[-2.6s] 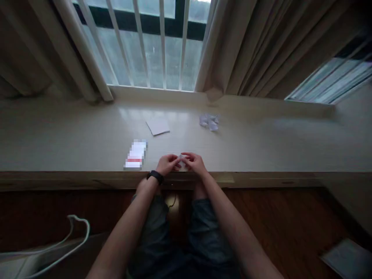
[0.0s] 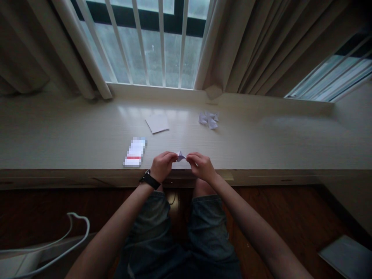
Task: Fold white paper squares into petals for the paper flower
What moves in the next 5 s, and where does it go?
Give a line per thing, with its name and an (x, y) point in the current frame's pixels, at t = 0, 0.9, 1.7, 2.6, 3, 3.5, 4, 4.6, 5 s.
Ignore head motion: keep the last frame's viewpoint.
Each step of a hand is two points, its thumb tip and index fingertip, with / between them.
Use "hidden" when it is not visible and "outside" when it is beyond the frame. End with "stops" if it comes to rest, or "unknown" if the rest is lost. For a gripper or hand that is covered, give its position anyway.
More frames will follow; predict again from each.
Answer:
left hand: (176, 157)/(179, 158) (177, 156)/(175, 157) (181, 159)/(179, 152) (179, 155)/(174, 157) (185, 160)/(178, 157) (185, 160)/(179, 156) (184, 159)/(181, 157) (180, 161)/(181, 159) (182, 162)/(183, 158)
right hand: (190, 161)/(185, 160) (186, 162)/(183, 161) (187, 159)/(187, 160) (185, 157)/(192, 159) (185, 157)/(192, 155) (184, 159)/(189, 154) (186, 156)/(189, 154) (184, 161)/(185, 160) (184, 162)/(185, 161)

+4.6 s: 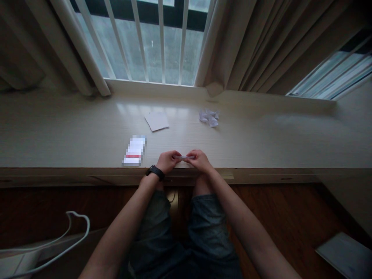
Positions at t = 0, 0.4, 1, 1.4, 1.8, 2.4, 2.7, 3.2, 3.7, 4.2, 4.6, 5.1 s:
left hand: (180, 159)/(181, 157) (182, 161)/(183, 157) (180, 162)/(182, 159) (179, 163)/(182, 158) (180, 164)/(182, 159) (175, 166)/(180, 160) (176, 165)/(180, 158) (182, 168)/(184, 159) (182, 166)/(183, 159) (183, 161)/(182, 159) stops
right hand: (184, 160)/(185, 158) (184, 160)/(185, 159) (185, 156)/(186, 157) (184, 164)/(182, 158) (183, 166)/(181, 158) (189, 166)/(188, 158) stops

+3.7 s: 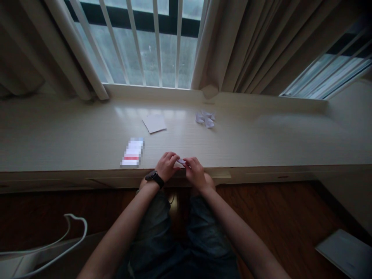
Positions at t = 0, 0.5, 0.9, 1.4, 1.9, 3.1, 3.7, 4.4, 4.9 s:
folded white paper petal: (181, 162) (180, 158) (180, 158) (181, 159) (180, 159) (178, 159) (175, 156) (177, 159) (179, 158)
left hand: (179, 167)/(180, 159) (180, 162)/(179, 159) (178, 161)/(179, 159) (177, 162)/(178, 161) (178, 162)/(180, 159) (176, 160)/(177, 152) (175, 156)/(176, 155) (176, 157)/(177, 155) (177, 158)/(179, 153)
right hand: (187, 165)/(182, 160) (185, 165)/(180, 159) (184, 163)/(182, 157) (185, 164)/(181, 163) (185, 166)/(180, 160) (180, 159)/(180, 160) stops

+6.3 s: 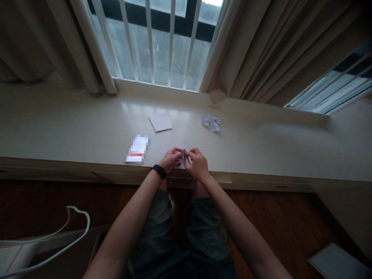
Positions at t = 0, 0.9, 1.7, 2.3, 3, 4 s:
folded white paper petal: (183, 158) (184, 161) (185, 155) (187, 153) (210, 130) (217, 126)
right hand: (186, 157)/(184, 157) (184, 162)/(180, 160) (186, 158)/(183, 155) (190, 156)/(187, 155) (209, 132)/(210, 132) (224, 142)/(224, 144)

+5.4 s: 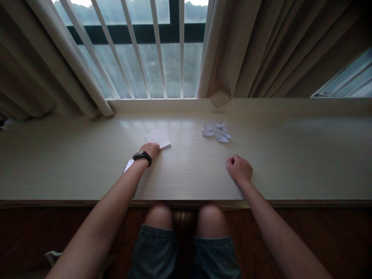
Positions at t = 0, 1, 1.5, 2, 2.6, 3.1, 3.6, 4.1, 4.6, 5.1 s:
white paper square: (158, 139) (183, 164) (195, 172) (195, 178) (190, 175) (189, 175) (186, 178) stops
left hand: (160, 149)/(158, 151) (182, 176)/(183, 177) (189, 184)/(188, 184) (190, 184)/(189, 183) (186, 181)/(186, 185) (189, 180)/(185, 187) (189, 175)/(186, 177) (190, 178)/(186, 171) (184, 175)/(183, 175) (184, 170)/(182, 171)
right hand: (232, 160)/(232, 162) (232, 161)/(232, 162) (207, 181)/(206, 169) (195, 185)/(198, 176) (192, 179)/(197, 171) (191, 175)/(194, 168) (191, 176)/(194, 170) (190, 177)/(195, 171) (190, 173)/(194, 167) (188, 172)/(191, 169)

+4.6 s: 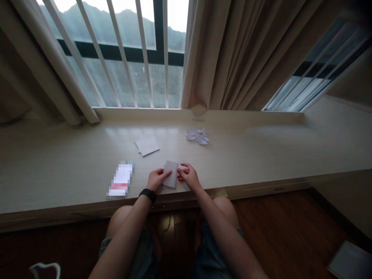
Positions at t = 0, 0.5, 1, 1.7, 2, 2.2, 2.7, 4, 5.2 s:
white paper square: (170, 174) (172, 175) (173, 175) (173, 177) stops
left hand: (173, 171)/(172, 173) (172, 167)/(170, 169) (172, 167)/(168, 163) (171, 168)/(168, 166) (172, 168)/(169, 166) (173, 168)/(170, 165) (175, 171)/(173, 167) (175, 171)/(173, 167) (172, 171)/(170, 167)

